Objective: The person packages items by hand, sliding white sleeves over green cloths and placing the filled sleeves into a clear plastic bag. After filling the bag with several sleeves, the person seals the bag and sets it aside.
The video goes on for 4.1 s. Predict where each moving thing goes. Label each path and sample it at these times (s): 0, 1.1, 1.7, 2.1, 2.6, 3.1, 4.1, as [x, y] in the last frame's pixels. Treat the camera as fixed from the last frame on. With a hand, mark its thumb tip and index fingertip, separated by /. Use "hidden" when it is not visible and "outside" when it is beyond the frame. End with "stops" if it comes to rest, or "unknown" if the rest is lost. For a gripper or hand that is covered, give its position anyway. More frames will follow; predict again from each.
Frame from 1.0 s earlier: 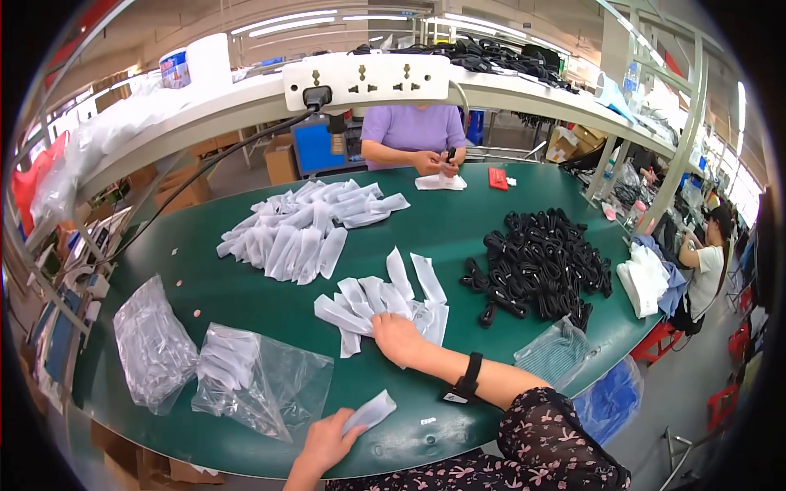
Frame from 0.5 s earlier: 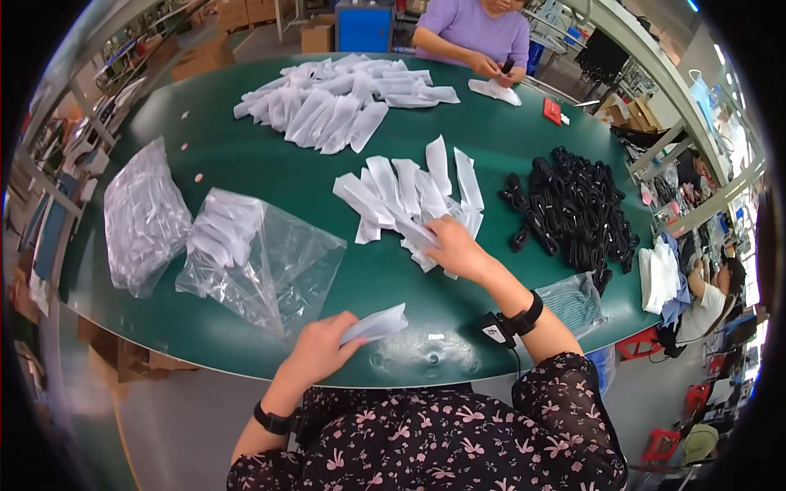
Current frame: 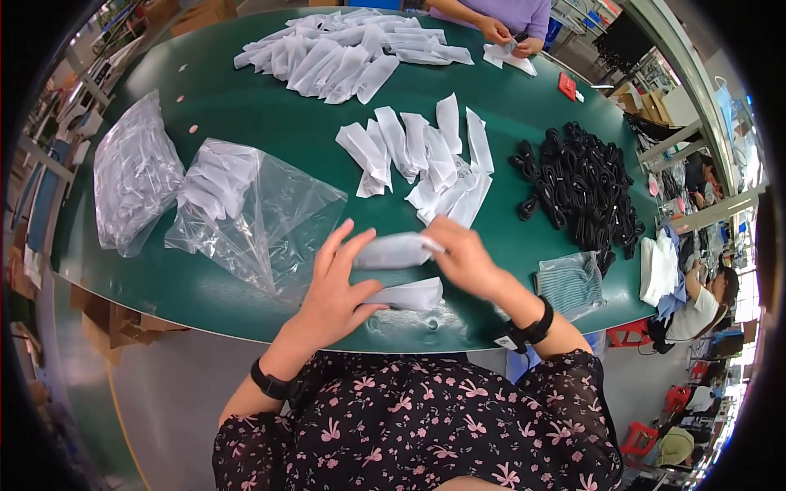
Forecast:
filled white sleeve: [404, 295] [397, 292] [396, 296] [394, 313] [391, 308] [397, 303] [400, 311]
filled white sleeve: [393, 252] [395, 278] [395, 281] [394, 300] [391, 291] [396, 286] [400, 296]
filled white sleeve: [362, 151] [353, 200] [380, 203] [366, 265] [388, 274] [387, 264] [390, 278]
filled white sleeve: [373, 172] [366, 219] stops
left hand: [382, 298]/[374, 281] [370, 306]/[378, 274] [369, 309]/[377, 279] [371, 322]/[371, 294] [371, 317]/[366, 293] [371, 314]/[364, 292] [376, 324]/[373, 293]
right hand: [436, 246]/[425, 240] [374, 213]/[379, 191] [407, 213]/[409, 197] [406, 276]/[393, 260] [430, 258]/[419, 245] [424, 267]/[417, 265] [414, 276]/[410, 264]

